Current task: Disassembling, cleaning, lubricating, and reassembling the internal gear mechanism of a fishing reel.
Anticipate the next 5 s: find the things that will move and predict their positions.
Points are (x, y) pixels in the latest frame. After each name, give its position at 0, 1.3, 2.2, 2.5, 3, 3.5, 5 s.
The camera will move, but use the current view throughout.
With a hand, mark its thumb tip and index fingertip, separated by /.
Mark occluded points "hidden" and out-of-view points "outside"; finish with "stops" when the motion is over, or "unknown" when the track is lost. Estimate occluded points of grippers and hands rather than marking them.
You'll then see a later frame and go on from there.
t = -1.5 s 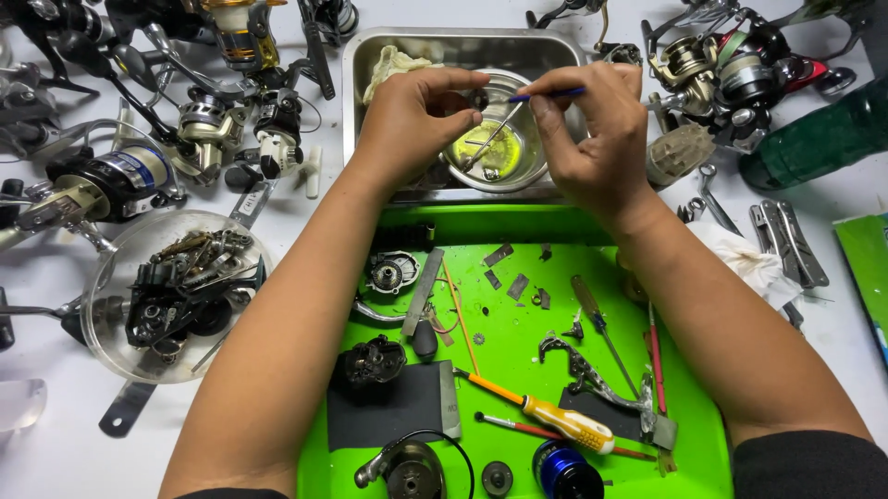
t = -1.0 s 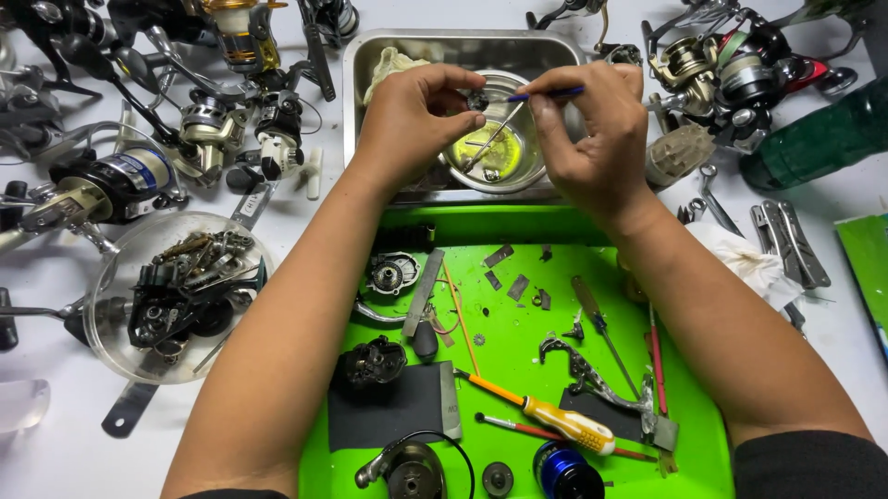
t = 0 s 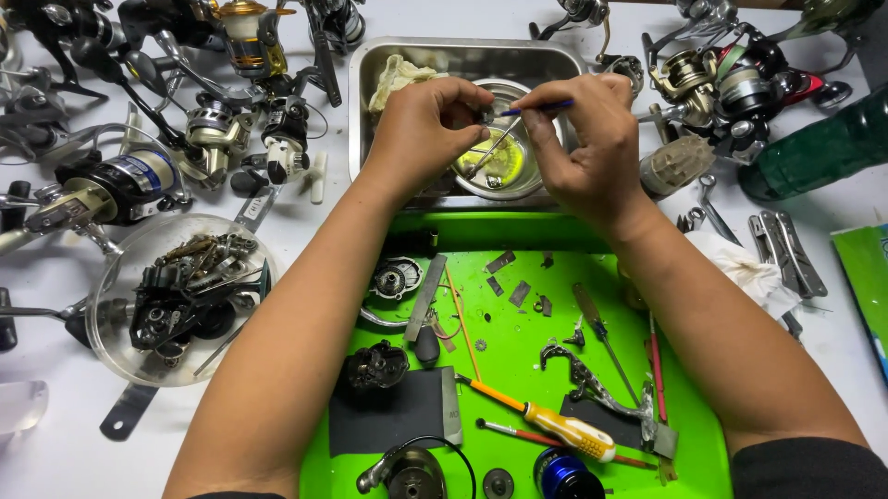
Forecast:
small blue-handled brush: (536, 109) (556, 102) (552, 95) (555, 91) (544, 104) (551, 100) (553, 93)
small round metal bearing: (486, 115) (476, 100) (487, 101) (488, 104) (489, 107) stops
left hand: (487, 135)/(490, 105) (484, 103)/(488, 89) (487, 121)/(491, 84) (490, 122)/(492, 86) (494, 127)/(493, 93) (492, 127)/(491, 95) (495, 131)/(495, 100)
right hand: (528, 110)/(522, 110) (561, 100)/(556, 100) (555, 98)/(547, 94) (557, 94)/(546, 90) (535, 105)/(534, 104) (552, 102)/(543, 102) (553, 95)/(544, 93)

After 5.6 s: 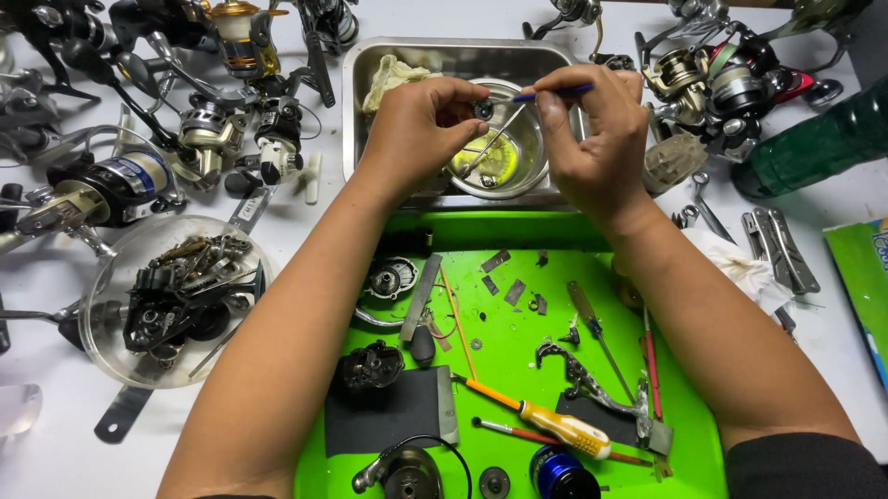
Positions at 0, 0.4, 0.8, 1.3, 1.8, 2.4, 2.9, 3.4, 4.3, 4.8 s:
small blue-handled brush: (545, 94) (564, 94) (534, 127) (551, 94) (543, 94) (533, 104) (530, 108) (529, 109) (542, 102) (531, 104)
right hand: (547, 96)/(539, 93) (570, 89)/(563, 91) (532, 119)/(535, 126) (550, 95)/(543, 95) (546, 96)/(537, 92) (528, 105)/(524, 104) (522, 109)/(519, 108) (521, 108)/(518, 107) (547, 102)/(535, 105) (527, 101)/(519, 105)

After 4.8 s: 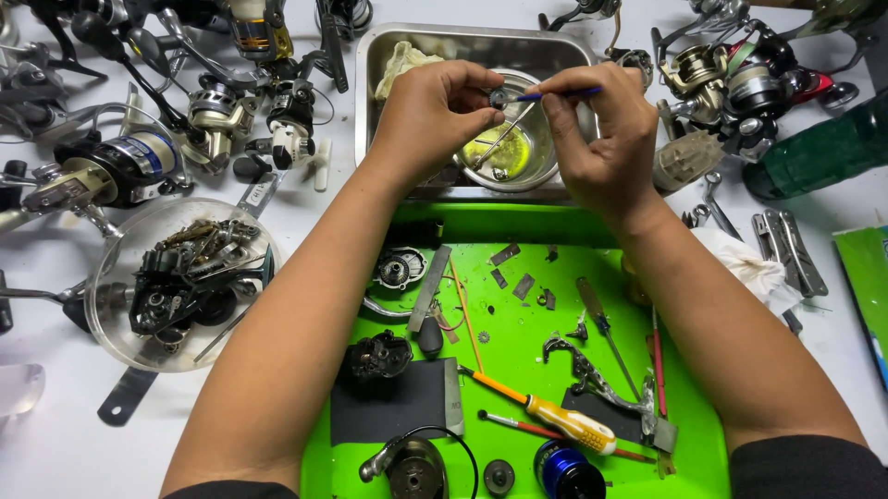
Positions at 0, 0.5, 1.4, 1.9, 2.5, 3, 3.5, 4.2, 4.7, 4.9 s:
small blue-handled brush: (552, 94) (554, 96) (584, 76) (543, 116) (566, 85) (560, 90) (560, 94) (578, 91) (556, 117) (563, 135)
small round metal bearing: (498, 97) (497, 94) (495, 86) (500, 96) (494, 90) (495, 95) (493, 94) (492, 102) (487, 83) (484, 75)
left hand: (502, 119)/(500, 85) (501, 116)/(500, 80) (498, 103)/(500, 69) (506, 105)/(503, 103) (499, 111)/(500, 75) (503, 114)/(502, 80) (504, 114)/(502, 78) (477, 113)/(507, 96) (483, 113)/(517, 75) (492, 109)/(512, 98)
right hand: (548, 92)/(540, 96) (548, 94)/(542, 96) (592, 75)/(583, 74) (543, 110)/(543, 112) (560, 84)/(561, 86) (549, 92)/(547, 91) (550, 91)/(544, 93) (580, 87)/(573, 91) (550, 118)/(547, 112) (555, 150)/(558, 133)

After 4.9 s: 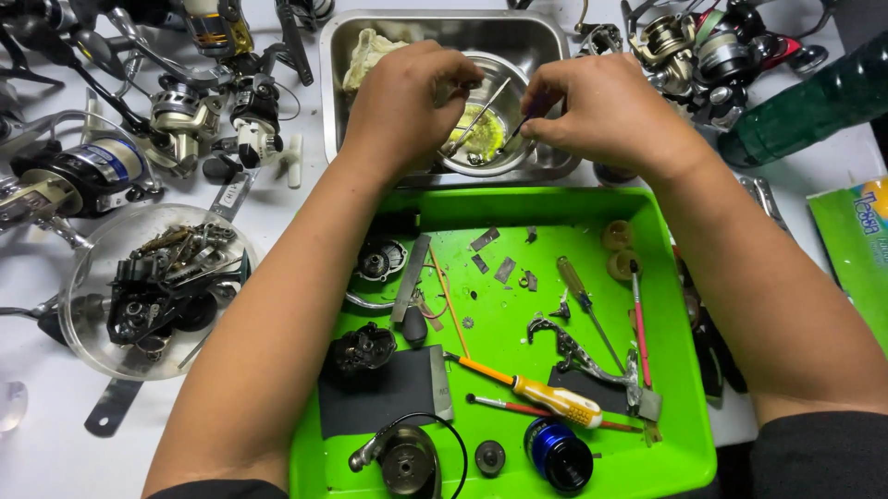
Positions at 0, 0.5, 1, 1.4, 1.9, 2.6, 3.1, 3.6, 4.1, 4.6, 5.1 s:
small round metal bearing: (449, 58) (439, 35) (334, 1) outside (457, 111) hidden hidden hidden hidden hidden hidden
stained yellowish rag: (368, 57) (373, 57) (378, 57) (373, 26) (465, 118) (468, 161) (462, 152) (467, 167) (464, 149) (478, 159) (469, 160)
left hand: (460, 92)/(479, 80) (433, 39)/(440, 30) (328, 4)/outside (370, 2)/outside (462, 119)/(446, 66) (474, 154)/(470, 117) (466, 145)/(465, 126) (464, 171)/(471, 161) (461, 154)/(462, 133) (466, 158)/(473, 146) (461, 156)/(470, 157)
right hand: (526, 130)/(529, 113) (497, 44)/(500, 34) (411, 56)/(413, 55) (424, 28)/(423, 24) (494, 91)/(494, 77) (479, 152)/(470, 131) (482, 138)/(470, 129) (477, 153)/(476, 137) (474, 150)/(466, 155) (465, 173)/(469, 186) (466, 177)/(478, 184)

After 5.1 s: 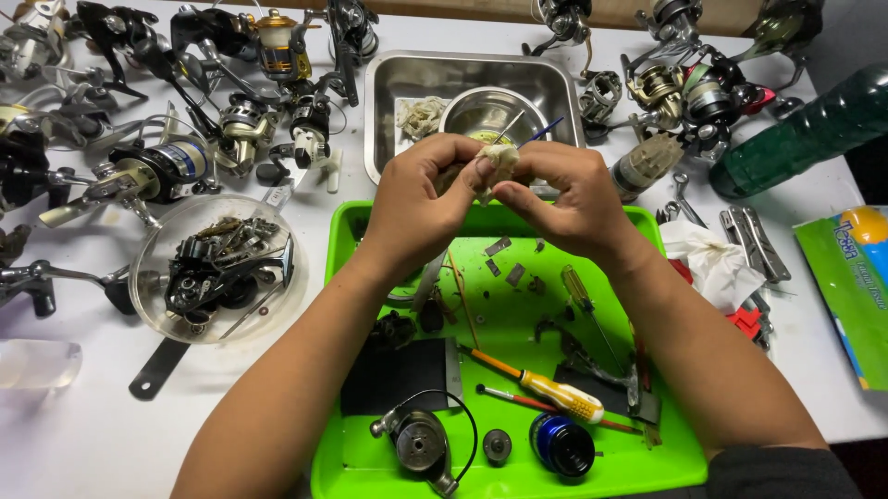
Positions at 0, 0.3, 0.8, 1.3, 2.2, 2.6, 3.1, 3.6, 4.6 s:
stained yellowish rag: (497, 164) (502, 162) (496, 167) (497, 168) (503, 125) (466, 177) (482, 152) (490, 154) (514, 171)
left hand: (490, 161)/(496, 163) (495, 166)/(498, 161) (495, 179)/(483, 194) (492, 178)/(489, 189) (466, 141)/(456, 80) (412, 120)/(439, 71) (399, 111)/(428, 68) (449, 155)/(461, 70) (515, 243)/(521, 111)
right hand: (493, 178)/(501, 188) (507, 156)/(511, 154) (495, 167)/(488, 151) (505, 159)/(497, 168) (516, 141)/(531, 119) (478, 181)/(463, 168) (505, 161)/(496, 150) (479, 172)/(475, 155) (511, 153)/(506, 134)

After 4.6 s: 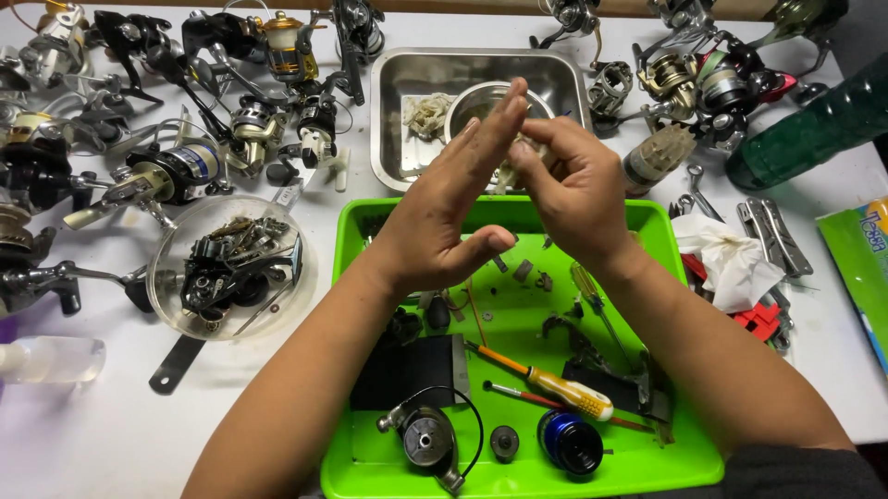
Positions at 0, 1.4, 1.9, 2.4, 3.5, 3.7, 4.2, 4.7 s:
stained yellowish rag: (516, 166) (492, 164) (515, 150) (445, 209) (472, 181) (452, 195) (479, 189) (504, 173)
left hand: (514, 239)/(519, 105) (432, 162)/(421, 53) (325, 112)/(351, 42) (354, 118)/(378, 48) (348, 104)/(363, 46) (385, 127)/(384, 51) (395, 138)/(374, 47) (432, 142)/(390, 54)
right hand: (514, 148)/(508, 129) (491, 172)/(489, 151) (514, 144)/(506, 124) (442, 221)/(438, 205) (476, 183)/(465, 159) (441, 226)/(438, 184) (462, 208)/(462, 168) (479, 176)/(493, 162)

